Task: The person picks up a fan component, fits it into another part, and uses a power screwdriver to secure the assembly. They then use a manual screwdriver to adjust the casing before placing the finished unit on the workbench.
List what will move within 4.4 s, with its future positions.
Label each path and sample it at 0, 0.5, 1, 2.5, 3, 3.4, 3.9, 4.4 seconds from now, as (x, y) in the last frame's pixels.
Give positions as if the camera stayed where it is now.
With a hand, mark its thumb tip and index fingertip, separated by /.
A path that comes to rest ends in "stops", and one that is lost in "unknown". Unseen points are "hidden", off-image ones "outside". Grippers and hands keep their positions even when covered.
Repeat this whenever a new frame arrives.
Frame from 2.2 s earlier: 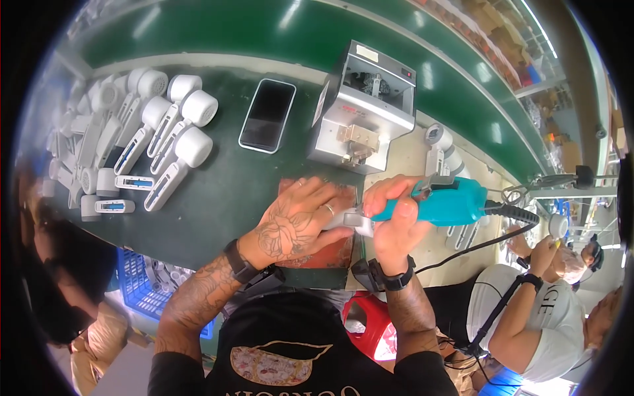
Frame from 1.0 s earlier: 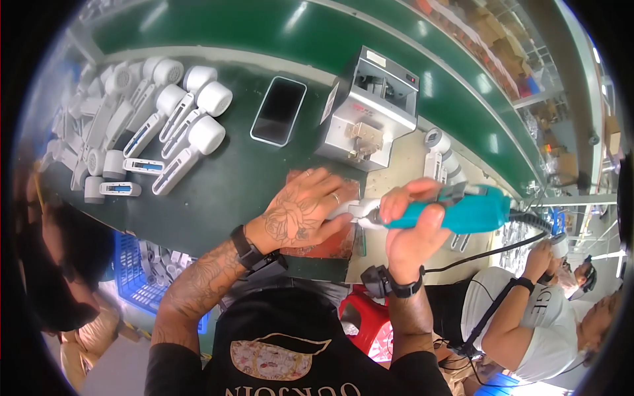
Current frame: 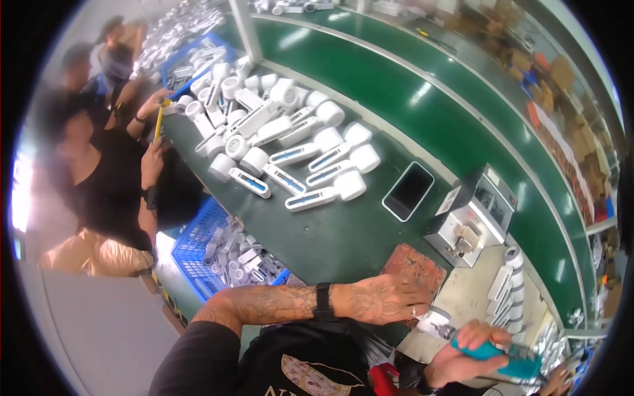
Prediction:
teal power screwdriver: (497, 356) (488, 375) (508, 358) (534, 343) (545, 239) (544, 261) (537, 262) (536, 286)
white handheld fan: (424, 318) (237, 95) hidden hidden hidden hidden hidden hidden
white handheld fan: hidden hidden hidden (436, 305) (431, 289) (439, 290) (440, 289) (436, 295)
left hand: (409, 315)/(425, 306) (247, 101)/(242, 87) (337, 119)/(336, 98) (431, 299)/(440, 288) (427, 299)/(444, 276) (426, 297)/(446, 275) (426, 292)/(444, 274) (429, 299)/(439, 280)
right hand: (505, 362)/(494, 332) (479, 367)/(474, 338) (463, 370)/(463, 340) (508, 365)/(493, 333) (507, 223)/(497, 218) (506, 262)/(493, 253) (496, 280)/(484, 267) (482, 279)/(472, 278)

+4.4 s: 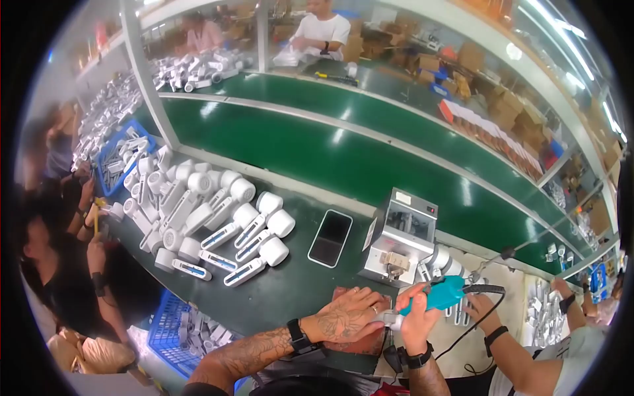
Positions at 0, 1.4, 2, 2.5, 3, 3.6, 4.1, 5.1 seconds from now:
white handheld fan: (386, 318) (300, 273) (297, 264) (301, 272) (300, 275) (302, 277) (307, 281) (298, 274)
green-handled manual screwdriver: hidden hidden (351, 327) (325, 307) (322, 307) (323, 308) (326, 310) (335, 319)
left hand: (380, 324)/(384, 305) (298, 293)/(292, 275) (298, 286)/(288, 267) (300, 289)/(292, 270) (299, 290)/(293, 274) (301, 292)/(294, 276) (306, 295)/(299, 279) (298, 289)/(291, 276)
right hand: (417, 291)/(410, 293) (396, 345)/(401, 333) (348, 336)/(348, 318) (331, 318)/(325, 303) (332, 319)/(325, 305) (338, 321)/(330, 308) (335, 324)/(330, 310) (336, 333)/(336, 323)

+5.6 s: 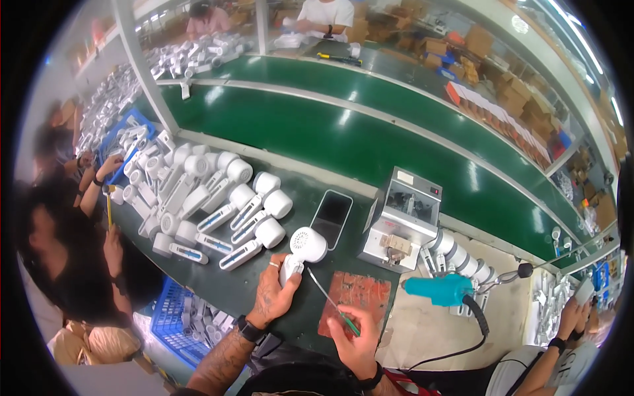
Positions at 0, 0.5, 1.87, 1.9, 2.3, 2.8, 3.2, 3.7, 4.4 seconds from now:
teal power screwdriver: (439, 289) (439, 289) (439, 289) (439, 289) (439, 289) (439, 289) (439, 289) (458, 331) (453, 256)
white handheld fan: (298, 258) (301, 257) (298, 255) (298, 256) (297, 257) (282, 266) (310, 271) (379, 305) (391, 298)
green-handled manual screwdriver: (335, 305) (332, 304) (328, 302) (328, 302) (328, 305) (405, 362) hidden hidden hidden
right hand: (337, 319)/(342, 308) (334, 313)/(338, 304) (332, 314)/(334, 303) (332, 315)/(333, 304) (333, 319)/(336, 307) (395, 359)/(405, 346) (408, 321)/(429, 299) (455, 325)/(456, 300) (445, 238)/(429, 230)

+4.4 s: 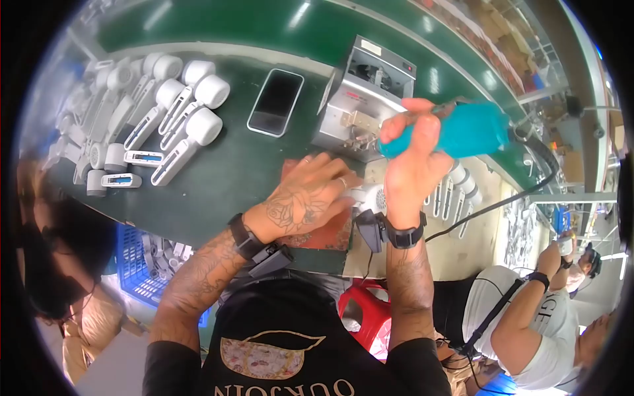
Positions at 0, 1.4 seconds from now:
teal power screwdriver: (451, 133) (426, 186)
right hand: (429, 115)/(405, 107) (409, 189)/(393, 181)

